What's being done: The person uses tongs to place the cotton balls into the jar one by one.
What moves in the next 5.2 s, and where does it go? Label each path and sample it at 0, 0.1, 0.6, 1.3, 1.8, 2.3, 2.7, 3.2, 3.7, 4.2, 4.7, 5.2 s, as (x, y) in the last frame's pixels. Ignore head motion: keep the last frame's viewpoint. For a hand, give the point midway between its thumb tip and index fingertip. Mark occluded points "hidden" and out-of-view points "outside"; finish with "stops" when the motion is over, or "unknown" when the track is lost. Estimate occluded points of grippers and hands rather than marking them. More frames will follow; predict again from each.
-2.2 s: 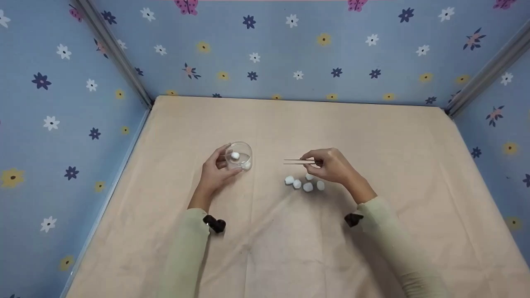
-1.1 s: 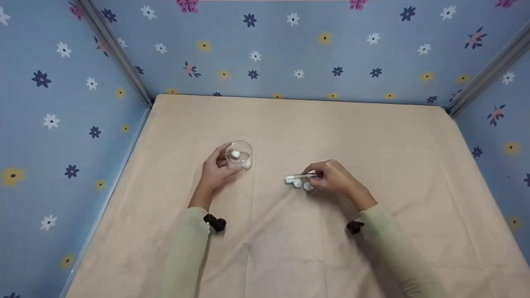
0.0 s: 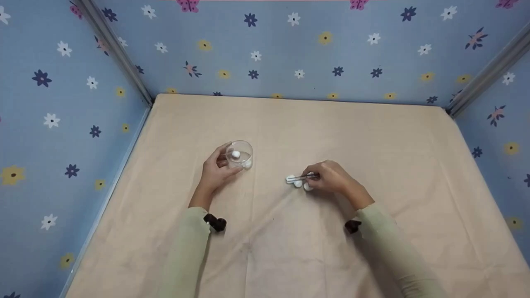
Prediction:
metal tweezers: (304, 177) (304, 177) (304, 177) (303, 174) (304, 169) (303, 166) (300, 163) (297, 158) (293, 155) (290, 153) (283, 149) (275, 146)
white cotton ball: (290, 179) (290, 179) (290, 178) (289, 176) (289, 171) (288, 167) (285, 164) (282, 158) (278, 156) (275, 153) (269, 149) (261, 146)
white cotton ball: (298, 184) (298, 184) (298, 184) (298, 184) (296, 181) (292, 175) stops
right hand: (300, 175) (300, 175) (299, 175) (297, 172) (299, 167) (298, 164) (295, 161) (292, 156) (288, 153) (285, 151) (278, 147) (271, 144)

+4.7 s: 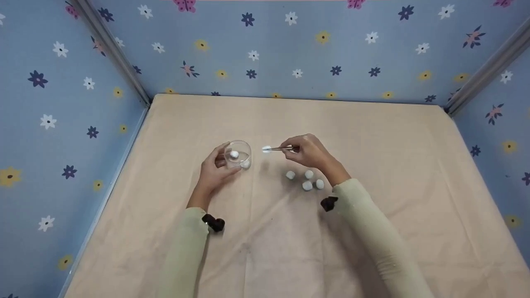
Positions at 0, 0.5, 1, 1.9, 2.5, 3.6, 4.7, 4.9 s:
metal tweezers: (281, 149) (273, 146) (262, 148) (253, 149) (255, 150) (267, 154) (287, 157) (290, 159)
white cotton ball: (267, 149) (259, 146) (248, 149) (237, 151) hidden hidden hidden hidden
right hand: (276, 147) (269, 144) (258, 145) (251, 146) (253, 147) (262, 150) (284, 154) (288, 156)

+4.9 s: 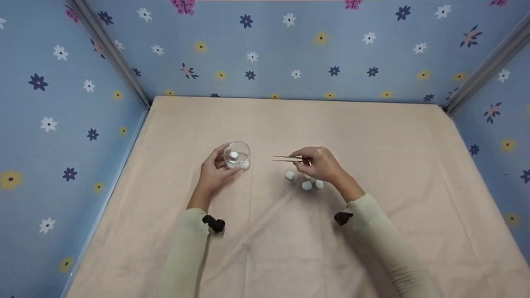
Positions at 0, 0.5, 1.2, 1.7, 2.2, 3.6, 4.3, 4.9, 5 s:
metal tweezers: (290, 159) (301, 163) (305, 171) (306, 173) (306, 173) (307, 169) (308, 158) (307, 153) (306, 153)
white cotton ball: (289, 175) (289, 175) (289, 175) (289, 175) (290, 175) (290, 172) (291, 161) (290, 155) (289, 154)
right hand: (287, 156) (296, 160) (300, 168) (301, 171) (301, 171) (302, 167) (304, 157) (303, 151) (302, 150)

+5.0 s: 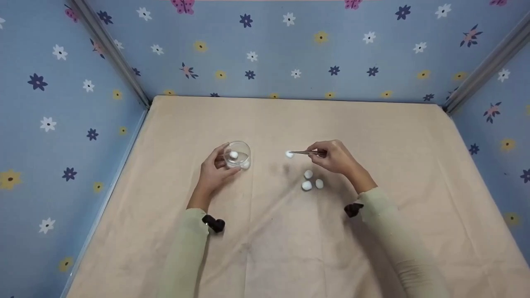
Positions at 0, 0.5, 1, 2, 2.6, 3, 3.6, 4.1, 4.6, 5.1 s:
metal tweezers: (306, 152) (301, 149) (295, 148) (277, 144) (265, 144) (262, 143) (261, 144) (263, 144) (266, 145) (270, 146)
white cotton ball: (289, 154) (284, 151) (278, 149) (259, 147) (248, 145) (245, 145) (242, 156) stops
right hand: (302, 150) (297, 147) (291, 145) (273, 142) (262, 141) (259, 141) (257, 141) (259, 142) (262, 143) (268, 144)

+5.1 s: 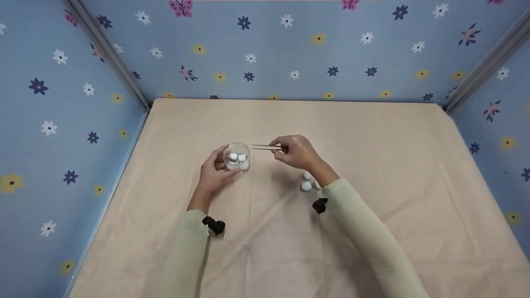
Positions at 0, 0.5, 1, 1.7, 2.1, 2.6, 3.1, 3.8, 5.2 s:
metal tweezers: (269, 147) (275, 149) (286, 149) (298, 155) (307, 159) (317, 165) (327, 168) (326, 174) (325, 176)
right hand: (267, 145) (272, 147) (282, 147) (294, 153) (303, 156) (314, 163) (324, 165) (321, 171) (318, 174)

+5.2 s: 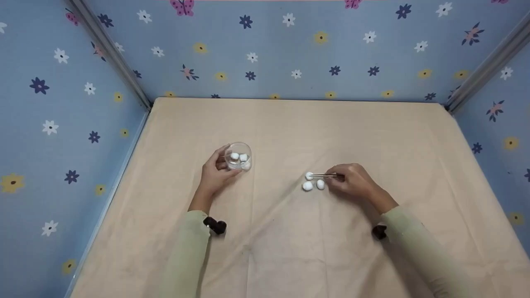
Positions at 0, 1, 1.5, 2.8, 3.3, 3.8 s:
metal tweezers: (326, 175) (326, 167) (325, 162) (310, 156) (302, 153) (296, 151)
white cotton ball: (309, 175) (308, 168) (307, 162) (292, 155) (284, 154) (279, 150)
right hand: (320, 174) (322, 166) (320, 160) (305, 154) (297, 151) (292, 149)

